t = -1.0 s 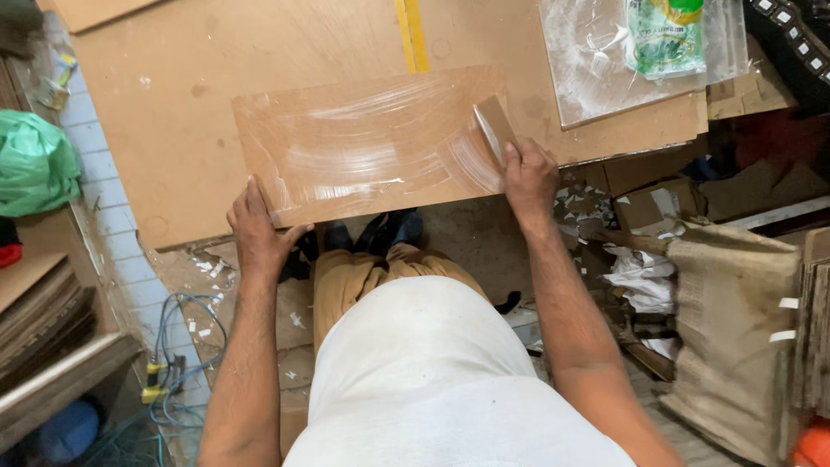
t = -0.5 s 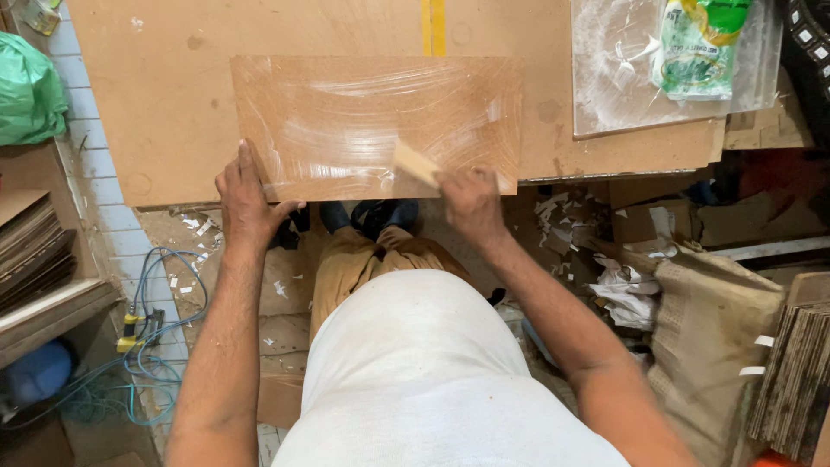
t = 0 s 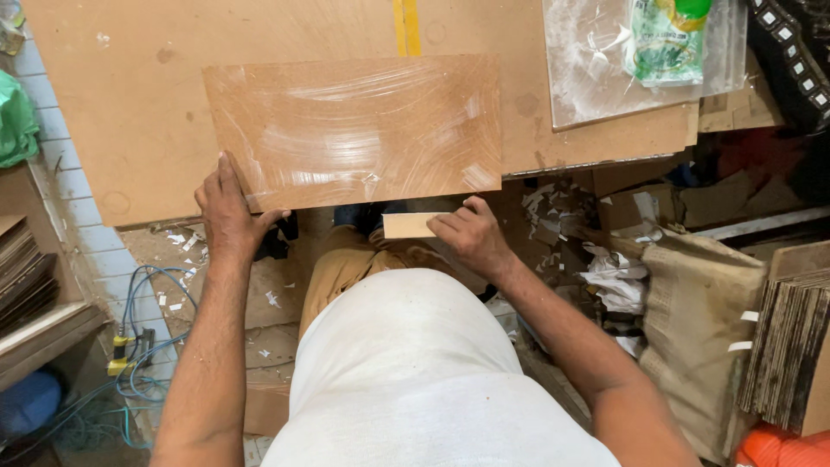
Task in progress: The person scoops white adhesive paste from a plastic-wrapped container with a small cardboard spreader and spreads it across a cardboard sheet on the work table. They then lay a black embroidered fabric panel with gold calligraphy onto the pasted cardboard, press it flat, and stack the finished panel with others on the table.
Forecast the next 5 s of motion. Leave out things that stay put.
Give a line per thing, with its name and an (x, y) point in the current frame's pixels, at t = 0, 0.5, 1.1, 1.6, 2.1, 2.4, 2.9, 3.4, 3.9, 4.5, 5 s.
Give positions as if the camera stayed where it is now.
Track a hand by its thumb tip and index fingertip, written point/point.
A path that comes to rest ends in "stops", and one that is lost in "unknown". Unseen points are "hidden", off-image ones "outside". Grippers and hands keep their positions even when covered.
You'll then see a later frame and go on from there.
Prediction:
small cardboard spreader: (411, 226) (508, 165) (565, 141) (571, 112) stops
rectangular cardboard sheet with white paste: (355, 132) (358, 127) (319, 116) (365, 105) stops
black fabric panel with gold calligraphy: hidden hidden hidden hidden hidden hidden outside outside outside (802, 1) (790, 16)
left hand: (287, 219)/(219, 155) (288, 216)/(226, 153) (248, 142)/(235, 133) (418, 128)/(400, 147) (440, 158)/(433, 176) (419, 178)/(412, 193) (573, 110)/(563, 119) outside (736, 123)/(803, 61) (799, 139)/(805, 112) outside
right hand: (449, 209)/(439, 206) (509, 186)/(506, 180) (559, 152)/(550, 146) (654, 143)/(662, 146) (773, 43)/(787, 29) (776, 28)/(773, 34) outside outside outside outside outside

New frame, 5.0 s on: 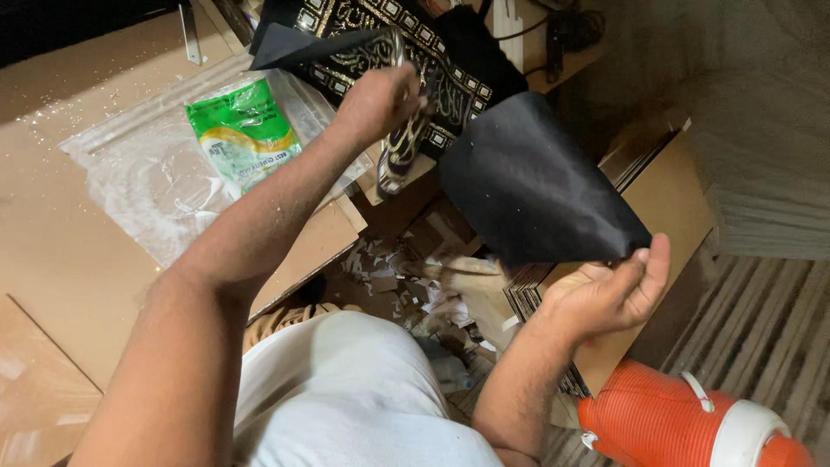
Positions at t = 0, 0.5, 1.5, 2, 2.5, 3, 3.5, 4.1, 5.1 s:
black fabric panel with gold calligraphy: (538, 182) (525, 250) (425, 460) outside outside outside outside outside outside
black fabric panel with gold calligraphy: (389, 78) (396, 40) (396, 40) (396, 40) (396, 40) (396, 40) (396, 40) hidden hidden
left hand: (423, 108)/(410, 85) (484, 346)/(501, 252) (339, 417)/(340, 404) outside outside outside outside outside outside
right hand: (636, 255)/(660, 235) (574, 289)/(577, 281) (474, 412)/(480, 415) (346, 439)/(335, 430) (170, 431)/(158, 427) (27, 304)/(40, 299) outside/(7, 284) outside outside

